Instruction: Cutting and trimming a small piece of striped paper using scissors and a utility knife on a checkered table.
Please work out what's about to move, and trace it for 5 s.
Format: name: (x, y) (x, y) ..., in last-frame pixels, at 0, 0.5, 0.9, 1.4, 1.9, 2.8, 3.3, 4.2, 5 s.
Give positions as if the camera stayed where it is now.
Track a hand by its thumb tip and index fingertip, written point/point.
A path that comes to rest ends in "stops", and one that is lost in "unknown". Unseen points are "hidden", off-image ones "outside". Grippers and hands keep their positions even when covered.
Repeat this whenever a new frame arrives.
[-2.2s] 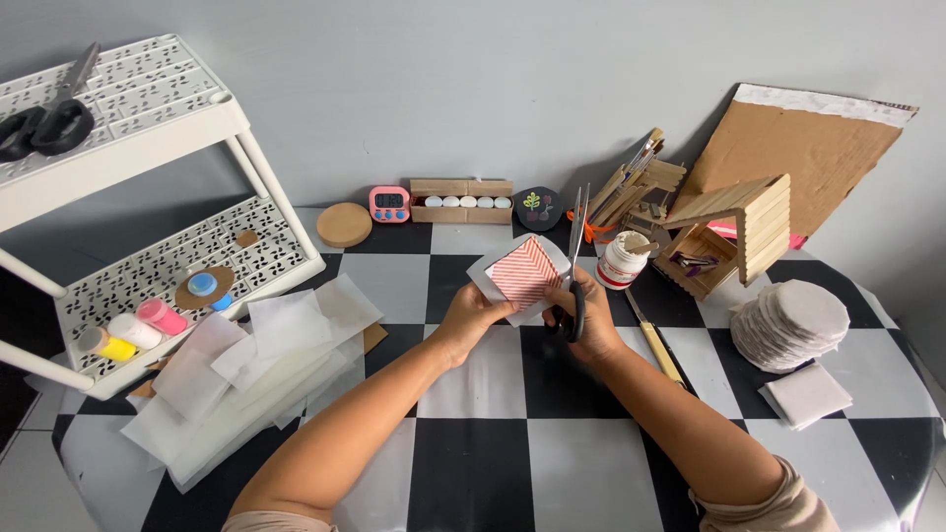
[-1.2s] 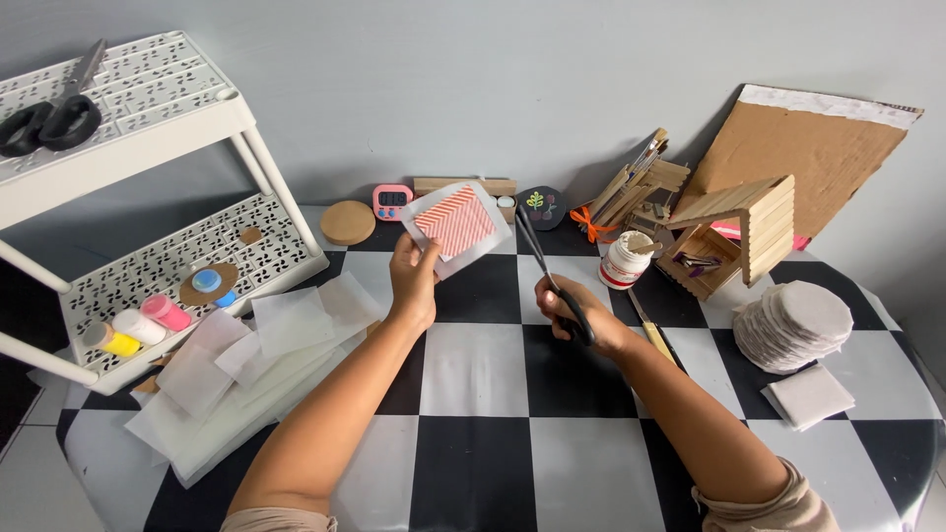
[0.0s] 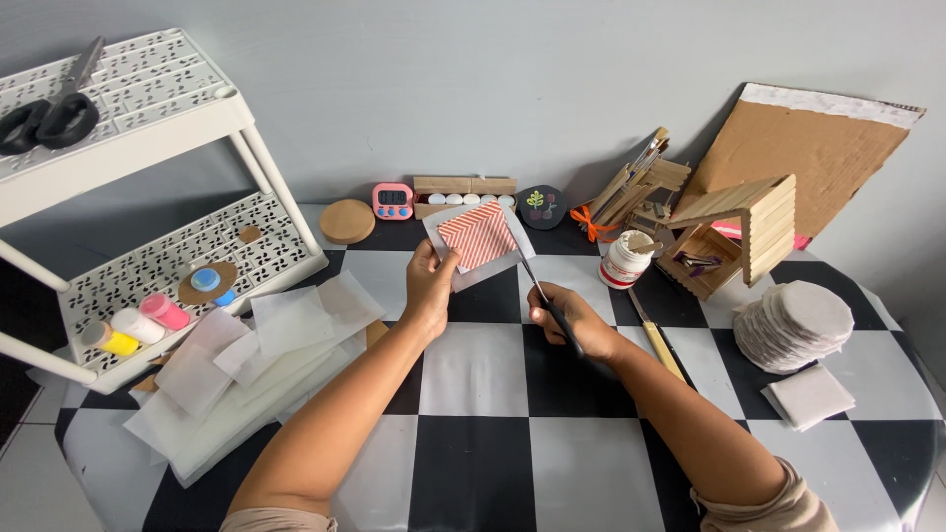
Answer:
red striped square with translucent white backing: (477, 238) (475, 238) (472, 241) (472, 230) (487, 236) (485, 237) (485, 239) (486, 253) (510, 297)
black-handled scissors: (538, 288) (537, 288) (539, 290) (528, 304) (520, 310) (519, 310) (519, 314) (623, 324) (685, 304)
left hand: (457, 248)/(451, 240) (459, 246)/(450, 236) (447, 241)/(438, 232) (448, 234)/(437, 227) (463, 245)/(450, 236) (461, 244)/(447, 238) (456, 242)/(444, 244) (459, 247)/(452, 247) (479, 284)/(485, 274)
right hand: (527, 308)/(531, 312) (524, 312)/(534, 310) (527, 314)/(537, 311) (521, 326)/(528, 330) (512, 334)/(521, 337) (511, 339)/(524, 338) (510, 342)/(524, 340) (627, 362)/(624, 328) (697, 323)/(701, 321)

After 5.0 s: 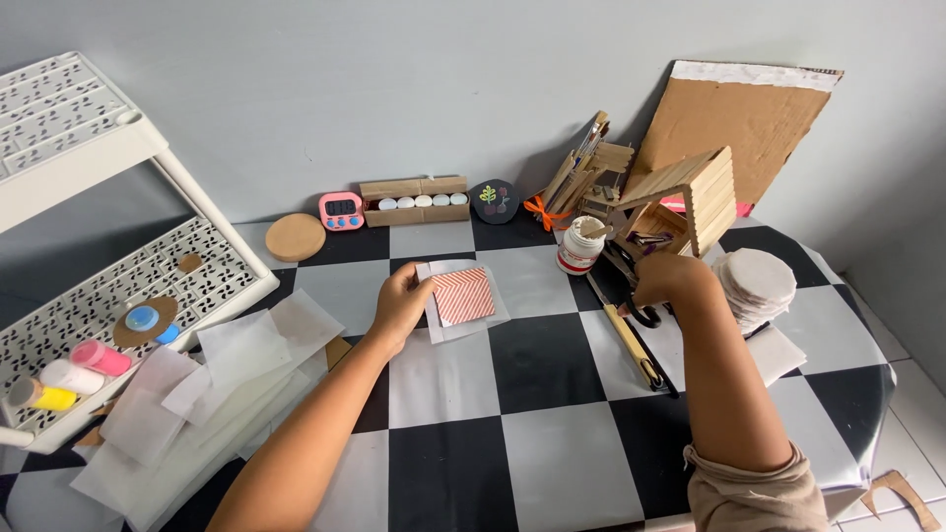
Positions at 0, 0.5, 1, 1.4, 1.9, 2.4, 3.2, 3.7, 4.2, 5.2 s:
red striped square with translucent white backing: (463, 297) (460, 303) (460, 302) (460, 302) (455, 300) (455, 301) (456, 284) stops
black-handled scissors: (631, 284) (623, 284) (618, 294) (609, 287) stops
left hand: (430, 288)/(436, 277) (427, 297)/(433, 276) (431, 300)/(454, 284) (434, 301)/(451, 289) (413, 290)/(443, 279) (409, 294)/(441, 289) (412, 293)/(435, 299) (421, 301)/(442, 299) stops
right hand: (643, 301)/(648, 298) (607, 310)/(633, 288) (609, 308)/(629, 301) (531, 283)/(528, 280) (497, 305)/(484, 294) (499, 300)/(486, 287) (513, 295)/(489, 283) (511, 292)/(488, 285) (510, 295)/(497, 294) (526, 267)/(510, 260)

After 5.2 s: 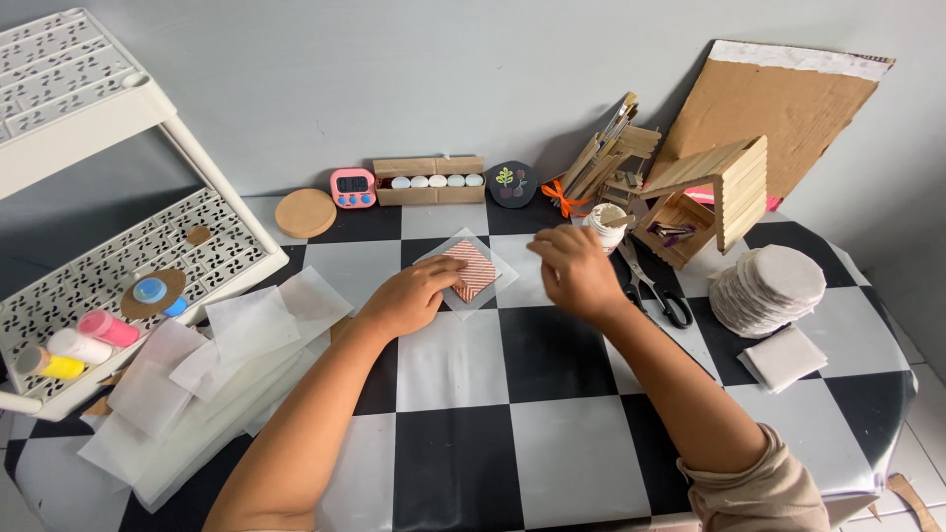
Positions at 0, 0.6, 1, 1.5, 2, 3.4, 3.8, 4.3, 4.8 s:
wooden glue spreading stick: (618, 220) (618, 220) (613, 210) (615, 212) (638, 194) (509, 281) (512, 282) (490, 297) (497, 293)
right hand: (547, 258)/(530, 250) (644, 203)/(659, 196) (623, 199)/(620, 198) (625, 201)/(621, 208) (677, 178)/(662, 183) (534, 298)/(527, 290) (531, 298)/(528, 297) (517, 315)/(512, 312) (522, 309)/(520, 313)

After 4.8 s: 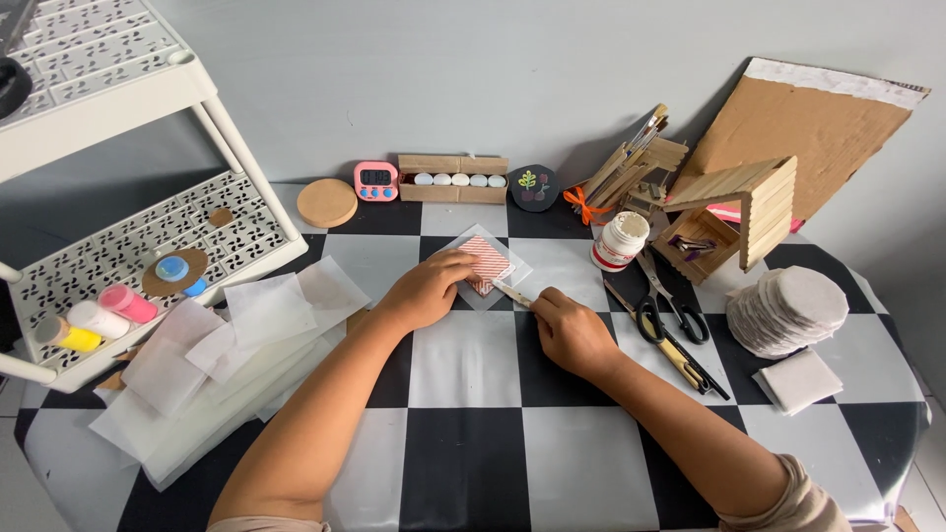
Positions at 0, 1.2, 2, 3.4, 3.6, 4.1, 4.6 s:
wooden glue spreading stick: (516, 296) (505, 302) (518, 296) (501, 301) (521, 291) (506, 300) (659, 216)
right hand: (539, 313)/(538, 317) (529, 322)/(525, 315) (533, 313)/(529, 308) (529, 321)/(523, 314) (540, 310)/(536, 302) (525, 324)/(521, 318) (685, 226)/(659, 213)

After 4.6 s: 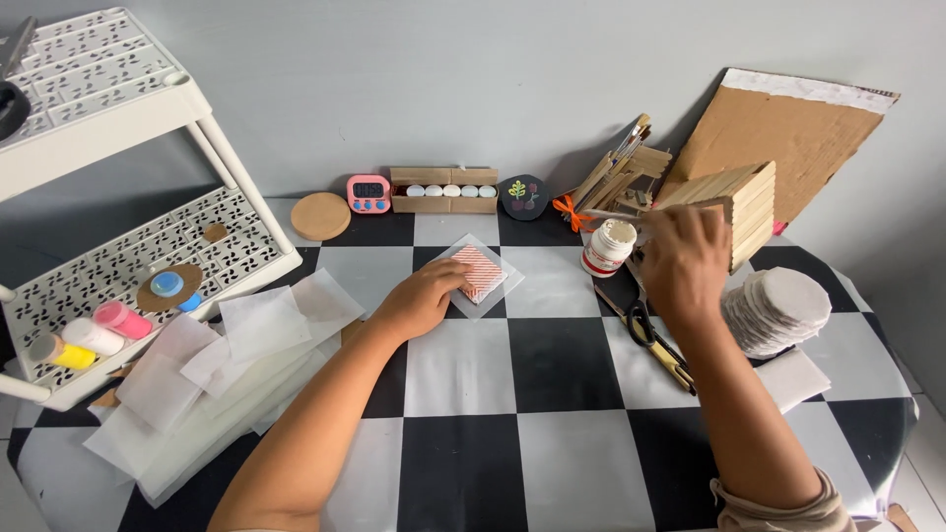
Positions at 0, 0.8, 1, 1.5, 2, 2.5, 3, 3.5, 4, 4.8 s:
wooden glue spreading stick: (646, 223) (626, 236) stops
left hand: (444, 291)/(465, 290) (443, 287)/(475, 283) (444, 287)/(476, 283) (443, 287)/(475, 283) (443, 289)/(474, 284) (439, 296)/(480, 297) (445, 300)/(484, 301) (474, 305)/(467, 309) (474, 304)/(466, 307) (461, 297)/(451, 272)
right hand: (671, 233)/(646, 221) (505, 325)/(500, 311) (496, 328)/(495, 301) (497, 326)/(493, 297) (490, 315)/(490, 291) (514, 297)/(494, 293) (516, 296)/(499, 291) (523, 297)/(504, 288) (529, 295)/(505, 291) (520, 302)/(497, 302)

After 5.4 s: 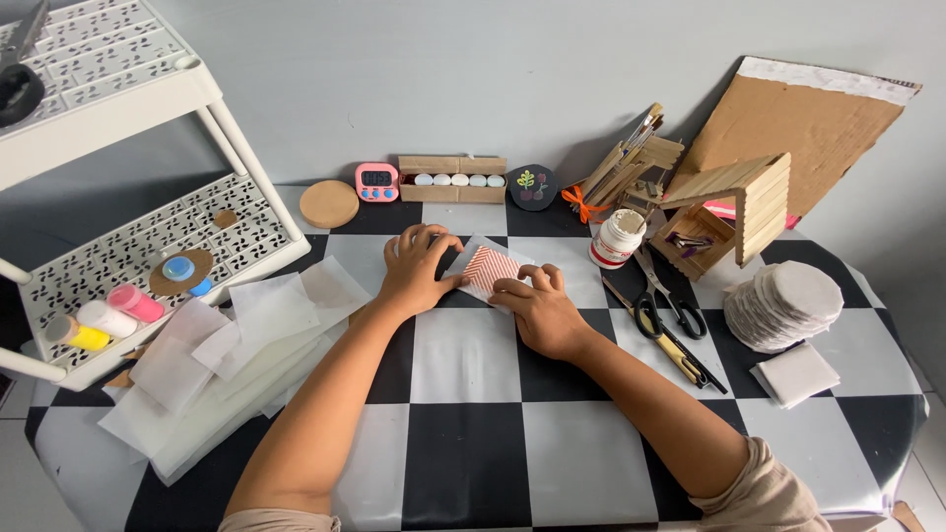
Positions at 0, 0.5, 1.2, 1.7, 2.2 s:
left hand: (465, 278)/(458, 253) (457, 276)/(451, 248) (476, 289)/(474, 287) (467, 282)/(469, 270) (466, 277)/(475, 269)
right hand: (515, 302)/(496, 303) (515, 304)/(497, 308) (520, 296)/(503, 284) (555, 275)/(535, 273) (548, 285)/(522, 277)

